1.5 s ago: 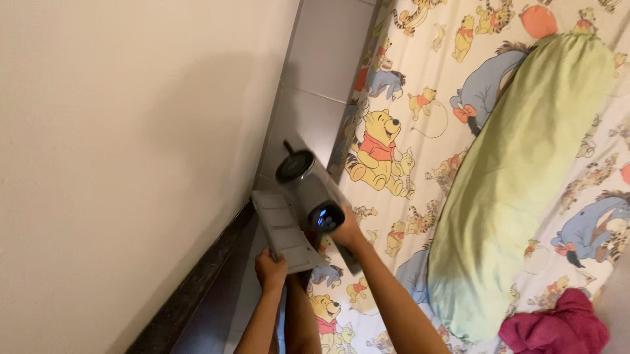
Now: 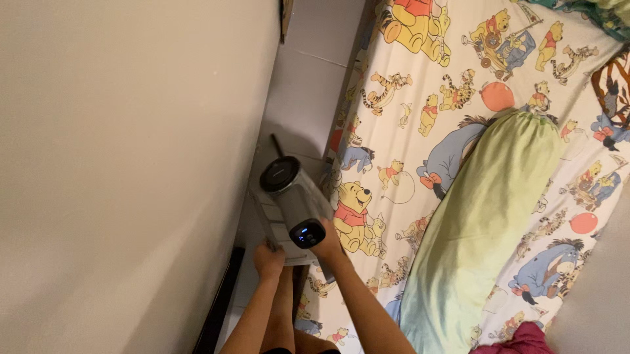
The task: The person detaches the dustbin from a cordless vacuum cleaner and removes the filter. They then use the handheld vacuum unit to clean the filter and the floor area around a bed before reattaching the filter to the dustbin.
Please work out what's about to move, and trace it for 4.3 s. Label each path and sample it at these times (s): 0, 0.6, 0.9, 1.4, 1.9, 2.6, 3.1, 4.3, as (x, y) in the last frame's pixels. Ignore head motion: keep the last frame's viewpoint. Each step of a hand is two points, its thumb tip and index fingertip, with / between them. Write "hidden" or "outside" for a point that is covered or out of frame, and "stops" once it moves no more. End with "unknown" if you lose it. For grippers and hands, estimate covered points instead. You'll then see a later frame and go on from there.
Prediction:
gray handheld vacuum cleaner: (293, 202) (316, 145) (319, 114) (355, 28) (365, 32) (350, 40) outside (550, 307)
gray plastic mesh filter: (278, 230) (285, 186) (290, 169) (304, 124) (314, 102) (314, 107) (311, 113) outside
left hand: (280, 246)/(276, 244) (283, 210)/(269, 202) (287, 191)/(275, 185) (302, 144)/(286, 138) (310, 121)/(296, 114) (312, 126)/(299, 118) (302, 136)/(286, 130) outside
right hand: (303, 236)/(311, 227) (320, 180)/(321, 175) (315, 149)/(322, 145) (335, 66)/(339, 68) (346, 71)/(359, 64) (342, 76)/(344, 81) (353, 27)/(359, 28) (527, 305)/(517, 319)

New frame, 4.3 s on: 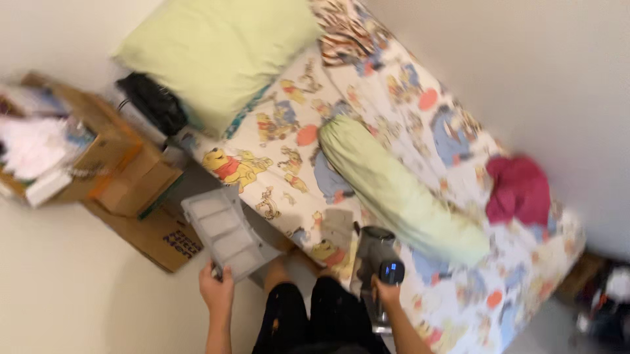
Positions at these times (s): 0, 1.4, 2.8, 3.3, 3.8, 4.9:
gray handheld vacuum cleaner: (378, 261) outside outside outside outside outside
gray plastic mesh filter: (226, 233) (492, 339) outside outside outside outside
left hand: (227, 266)/(211, 259) (485, 342)/(479, 326) outside outside outside outside
right hand: (369, 273)/(372, 281) outside outside outside outside outside

